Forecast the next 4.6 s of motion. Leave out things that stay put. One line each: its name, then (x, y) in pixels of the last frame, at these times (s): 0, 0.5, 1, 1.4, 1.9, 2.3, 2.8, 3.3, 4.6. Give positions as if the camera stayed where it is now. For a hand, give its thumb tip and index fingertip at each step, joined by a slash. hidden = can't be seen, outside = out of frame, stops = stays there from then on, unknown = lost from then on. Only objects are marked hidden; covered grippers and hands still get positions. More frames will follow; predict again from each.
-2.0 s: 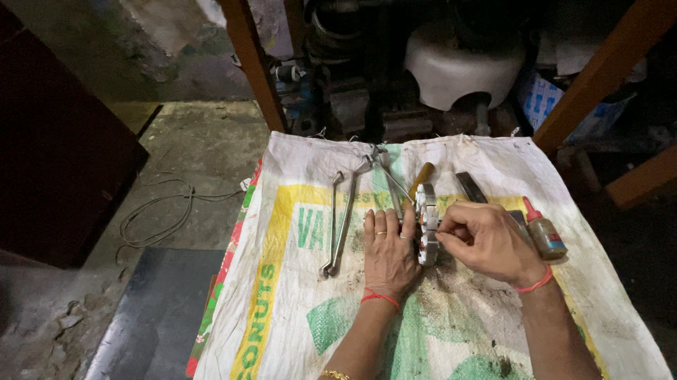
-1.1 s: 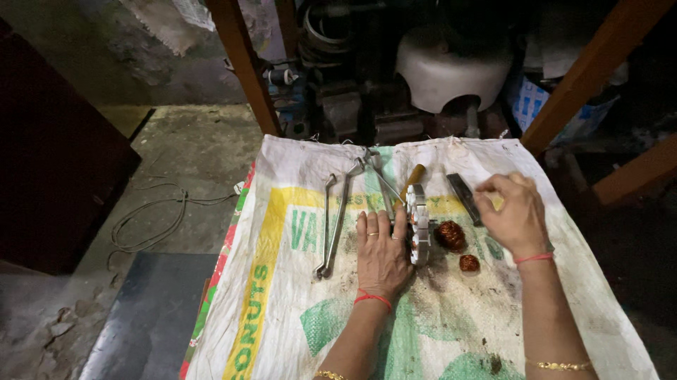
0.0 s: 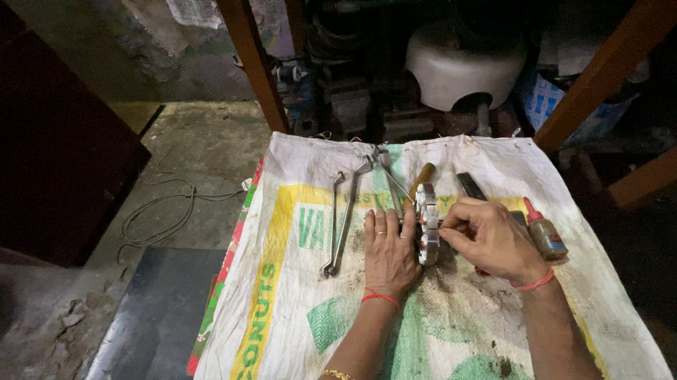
right hand: (442, 235)/(449, 234) (426, 227)/(429, 231) (493, 188)/(501, 197) (451, 196)/(450, 183) (446, 235)/(450, 233) (440, 214)/(438, 217) (497, 182)/(504, 183) (447, 219)/(446, 213) (423, 207)/(433, 208)

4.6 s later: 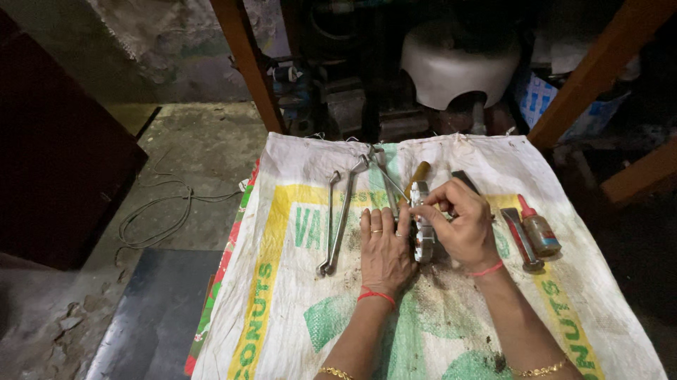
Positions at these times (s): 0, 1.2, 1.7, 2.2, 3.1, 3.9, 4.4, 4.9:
right hand: (419, 205)/(430, 206) (475, 179)/(489, 185) (448, 203)/(439, 189) (436, 235)/(439, 236) (443, 194)/(444, 200) (453, 185)/(462, 188) (448, 189)/(456, 197) (461, 184)/(471, 191)

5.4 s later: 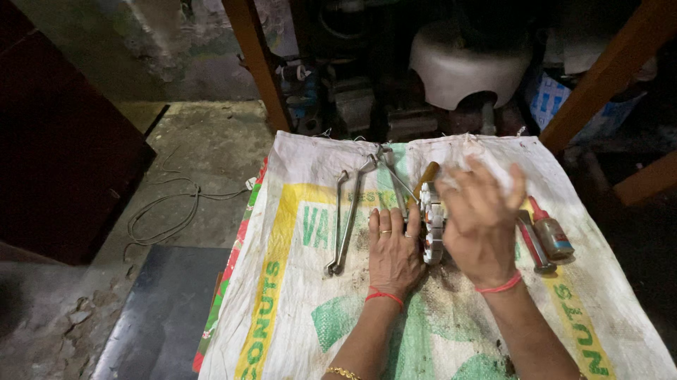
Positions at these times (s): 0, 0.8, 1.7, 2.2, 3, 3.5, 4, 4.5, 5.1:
right hand: (454, 194)/(443, 184) (459, 188)/(459, 197) (548, 174)/(548, 171) (453, 214)/(451, 182) (434, 220)/(435, 226) (422, 217)/(430, 215) (455, 195)/(459, 199) (454, 187)/(462, 192) (503, 170)/(512, 184)

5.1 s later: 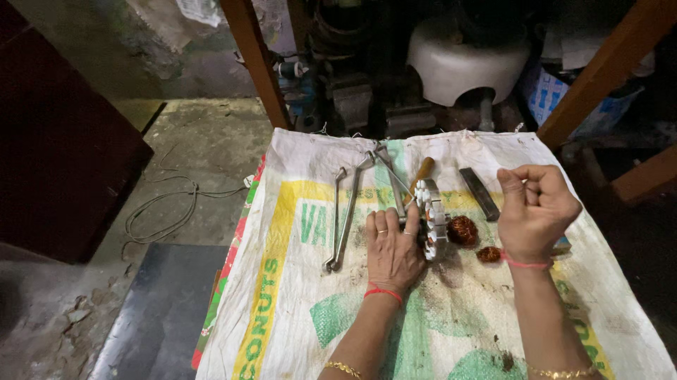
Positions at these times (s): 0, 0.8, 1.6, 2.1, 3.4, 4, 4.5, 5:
right hand: (501, 167)/(510, 180) (454, 213)/(455, 207) (450, 185)/(450, 188) (438, 190)/(444, 193) (453, 229)/(456, 231) (428, 215)/(431, 218) (505, 184)/(508, 186) (450, 204)/(451, 182)

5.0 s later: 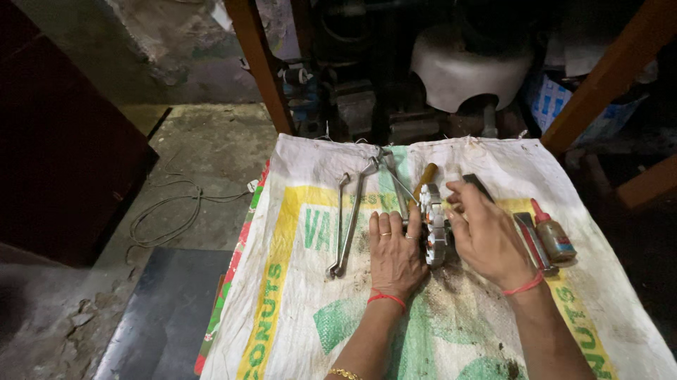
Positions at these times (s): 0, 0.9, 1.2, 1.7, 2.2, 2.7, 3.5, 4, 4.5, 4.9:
right hand: (453, 210)/(454, 187) (457, 185)/(459, 188) (432, 207)/(441, 205) (451, 197)/(460, 201) (452, 189)/(459, 194) (500, 175)/(507, 180) (456, 215)/(453, 205) (451, 238)/(458, 237) (461, 188)/(465, 192) (443, 191)/(450, 197)

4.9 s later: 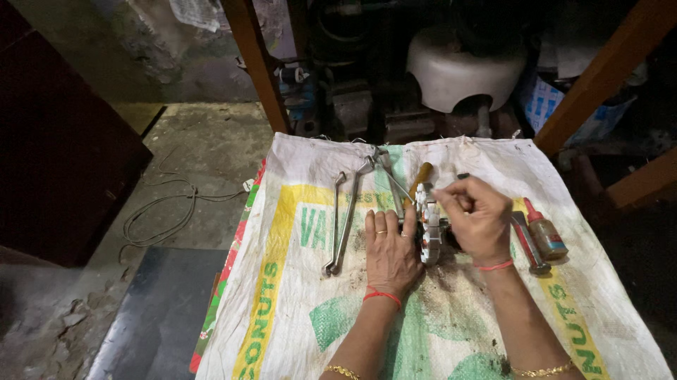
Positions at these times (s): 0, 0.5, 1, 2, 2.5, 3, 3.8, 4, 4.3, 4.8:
small copper wire bundle: (486, 259) (486, 259) (486, 259) (418, 213) (381, 199) (365, 199) (407, 198) (422, 206) (427, 211) (414, 178)
left hand: (416, 240)/(406, 201) (416, 241)/(406, 200) (419, 237)/(411, 197) (424, 222)/(413, 197) (382, 206)/(381, 192) (365, 208)/(365, 192) (405, 208)/(400, 186) (420, 219)/(412, 195) (425, 226)/(414, 194) (417, 197)/(401, 171)
right hand: (438, 191)/(445, 197) (502, 179)/(508, 187) (530, 217)/(535, 213) (423, 204)/(418, 204) (456, 217)/(447, 208) (567, 174)/(592, 161) (444, 209)/(436, 213) (450, 188)/(447, 195) (454, 179)/(454, 183) (424, 214)/(433, 222)

